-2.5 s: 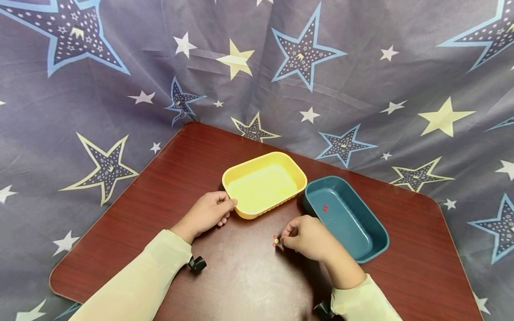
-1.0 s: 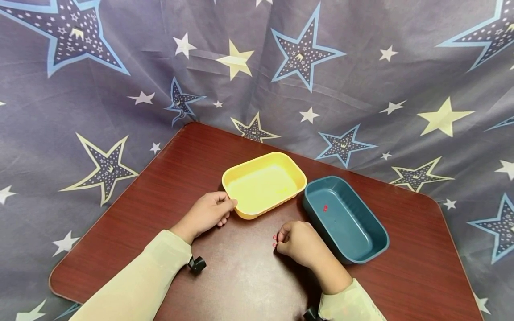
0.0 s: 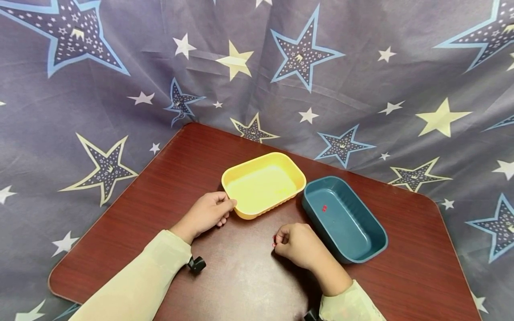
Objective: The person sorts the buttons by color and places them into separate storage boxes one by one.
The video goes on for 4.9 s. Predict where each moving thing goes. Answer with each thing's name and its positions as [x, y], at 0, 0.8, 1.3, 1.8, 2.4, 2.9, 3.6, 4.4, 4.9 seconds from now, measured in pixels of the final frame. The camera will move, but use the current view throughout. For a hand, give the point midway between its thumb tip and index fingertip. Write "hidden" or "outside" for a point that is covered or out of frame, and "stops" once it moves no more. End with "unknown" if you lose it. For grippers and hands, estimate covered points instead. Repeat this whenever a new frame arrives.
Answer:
small yellow button: hidden hidden [288, 229] [291, 216] [295, 203] [295, 192] hidden hidden hidden
right hand: [274, 246] [282, 238] [286, 227] [289, 215] [291, 201] [291, 190] [285, 181] [285, 181] [289, 190]

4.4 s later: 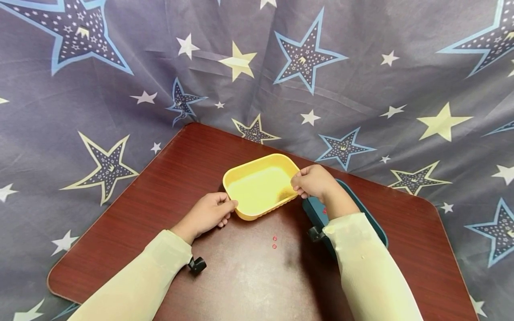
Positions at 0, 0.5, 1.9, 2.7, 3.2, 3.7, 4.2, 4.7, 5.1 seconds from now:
right hand: [287, 183] [290, 192] [272, 231] [270, 233] [269, 234] [270, 236] stops

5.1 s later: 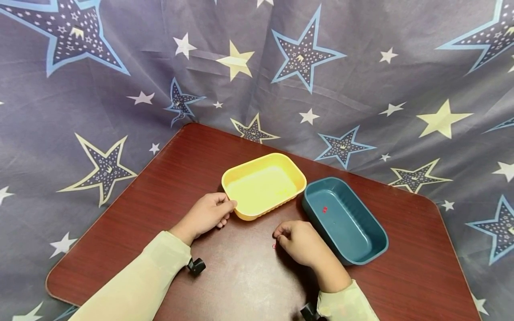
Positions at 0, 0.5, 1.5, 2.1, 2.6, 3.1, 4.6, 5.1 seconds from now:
small red button: hidden [280, 237] [304, 225] [324, 213] [333, 207] [330, 208] [320, 215] [320, 215]
right hand: [273, 237] [275, 234] [298, 222] [317, 211] [325, 206] [324, 208] [318, 207] [295, 225]

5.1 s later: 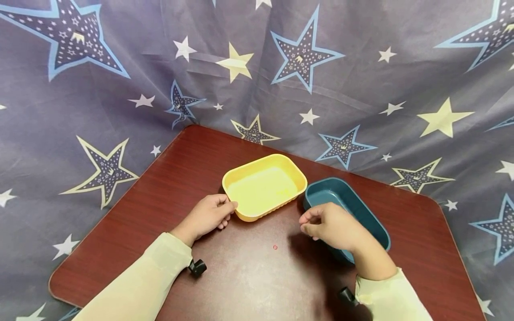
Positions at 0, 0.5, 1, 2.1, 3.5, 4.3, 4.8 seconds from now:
small red button: [275, 247] [275, 247] hidden hidden hidden [282, 245] [289, 242]
right hand: [295, 226] [273, 241] [270, 245] [271, 247] [273, 244] [278, 243] [284, 239]

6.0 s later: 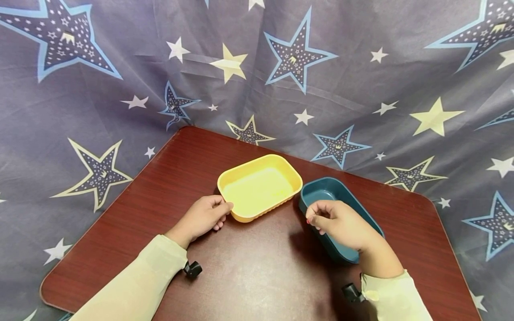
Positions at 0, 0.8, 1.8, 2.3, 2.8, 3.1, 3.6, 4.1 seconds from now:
small red button: [308, 221] [323, 207] [323, 210] [324, 209] [325, 209] [325, 209] [319, 218] [319, 218]
right hand: [305, 219] [320, 207] [317, 208] [319, 207] stops

